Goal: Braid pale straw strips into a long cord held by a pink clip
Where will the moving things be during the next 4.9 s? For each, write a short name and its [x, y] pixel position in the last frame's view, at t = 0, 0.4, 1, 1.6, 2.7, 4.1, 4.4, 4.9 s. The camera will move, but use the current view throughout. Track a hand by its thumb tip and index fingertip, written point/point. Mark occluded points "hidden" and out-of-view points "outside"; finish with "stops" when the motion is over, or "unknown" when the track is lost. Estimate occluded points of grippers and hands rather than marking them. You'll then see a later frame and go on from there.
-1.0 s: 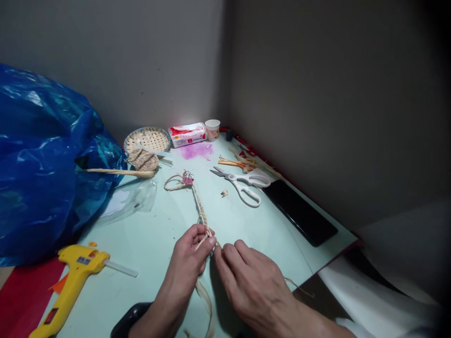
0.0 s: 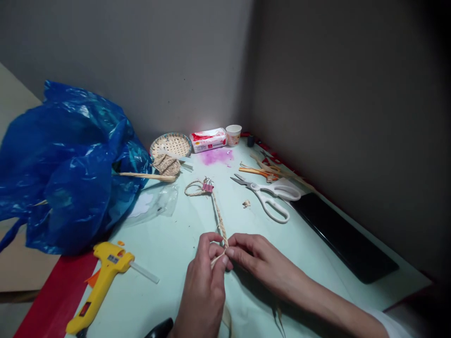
braided pale straw cord: [221, 227] [225, 227] [226, 229] [232, 225] [226, 230] [227, 227] stops
left hand: [227, 251]/[227, 244] [223, 259]/[231, 258] [237, 280]/[245, 269] [235, 245]/[236, 247] [236, 249]/[241, 257] [231, 270]/[238, 280] [245, 293]/[254, 293] [243, 253]/[241, 255]
right hand: [227, 247]/[229, 262] [231, 247]/[234, 267] [232, 247]/[226, 260] [238, 247]/[243, 266] [252, 295]/[240, 295] [235, 251]/[240, 279] [240, 249]/[231, 269] [241, 254]/[248, 275]

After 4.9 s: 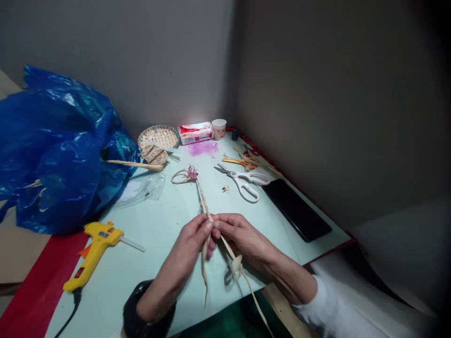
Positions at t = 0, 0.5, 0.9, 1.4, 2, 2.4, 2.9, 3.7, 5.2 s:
left hand: [214, 221]/[214, 224] [214, 226]/[215, 228] [213, 225]/[211, 232] [215, 228]/[215, 230] [208, 229]/[212, 227] [207, 230]/[202, 224] [203, 237]/[207, 233] [219, 264]/[228, 267] [215, 230]/[212, 245]
right hand: [212, 222]/[216, 237] [215, 228]/[221, 240] [218, 226]/[216, 234] [230, 255]/[217, 245] [278, 234]/[273, 226] [205, 233]/[204, 239] [207, 230]/[205, 245] [208, 230]/[209, 243] [222, 230]/[220, 238]

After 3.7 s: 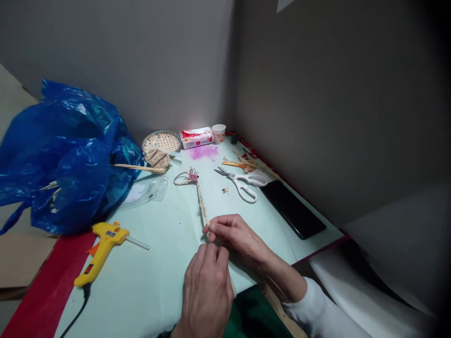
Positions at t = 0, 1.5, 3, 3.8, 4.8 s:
left hand: [219, 259]/[228, 262] [216, 227]/[213, 242] [212, 234]/[209, 246] [215, 264]/[218, 269] [219, 232]/[218, 231]
right hand: [209, 227]/[210, 239] [222, 227]/[220, 235] [214, 227]/[214, 229] [207, 231]/[200, 243] [218, 236]/[218, 246]

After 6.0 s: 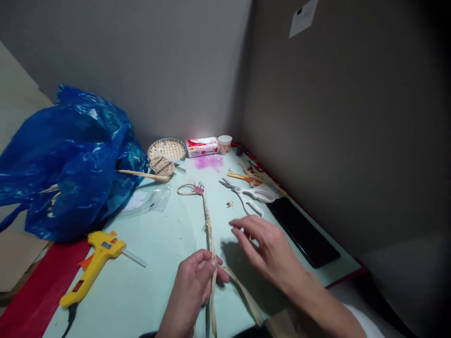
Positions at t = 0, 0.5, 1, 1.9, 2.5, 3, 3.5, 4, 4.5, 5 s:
braided pale straw cord: [209, 225] [207, 220] [205, 214] [204, 218] [182, 192] [193, 191] [196, 191] [195, 196] [192, 184] [195, 188]
pink binder clip: [199, 190] [197, 189] [195, 182] [209, 183] [215, 175] [206, 183] [202, 195] [198, 192] [195, 180] [197, 184]
right hand: [237, 232]/[230, 229] [198, 185]/[199, 186] [196, 177]/[200, 179] [213, 181]/[213, 184] [217, 173]/[221, 175] [208, 180]/[213, 182] [204, 191]/[208, 193] [199, 188]/[202, 191] [197, 179]/[192, 176] [198, 181]/[194, 183]

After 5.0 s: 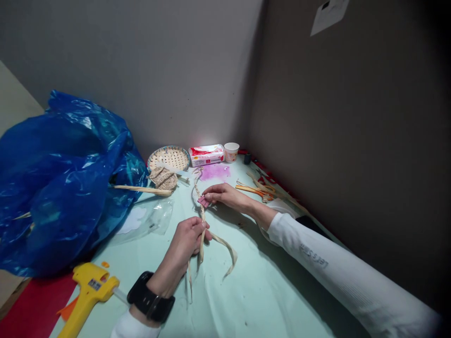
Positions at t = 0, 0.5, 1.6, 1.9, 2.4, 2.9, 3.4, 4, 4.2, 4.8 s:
braided pale straw cord: [202, 207] [202, 206] [208, 215] stops
left hand: [212, 222]/[208, 229] [212, 220]/[210, 226] [214, 235]/[209, 234] [211, 232]/[210, 231] [208, 242]/[213, 250] [213, 224]/[213, 230] [220, 229]/[215, 235] [219, 231]/[211, 238] [218, 230]/[208, 238] [220, 237]/[214, 242]
right hand: [205, 197]/[201, 198] [204, 195]/[203, 201] [207, 231]/[209, 240] [211, 226]/[211, 234] [213, 228]/[209, 236] [215, 226]/[214, 233] [217, 231]/[216, 237] [219, 236]/[215, 241] [221, 247]/[213, 245] [228, 216]/[228, 213]

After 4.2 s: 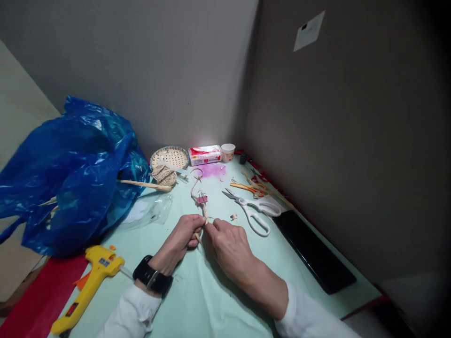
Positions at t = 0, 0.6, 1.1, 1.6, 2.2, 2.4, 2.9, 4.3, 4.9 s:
left hand: [210, 219]/[201, 227] [212, 225]/[206, 230] [209, 224]/[206, 233] [201, 230]/[203, 244] [218, 219]/[214, 226] [219, 223]/[214, 227] [210, 225]/[210, 230] [214, 225]/[211, 229] [212, 228]/[206, 228]
right hand: [213, 234]/[206, 233] [219, 207]/[220, 205] [211, 222]/[209, 231] [209, 221]/[208, 230] [210, 221]/[212, 226] [210, 223]/[212, 228] [210, 223]/[207, 230] [216, 217]/[218, 209] [206, 230]/[213, 236]

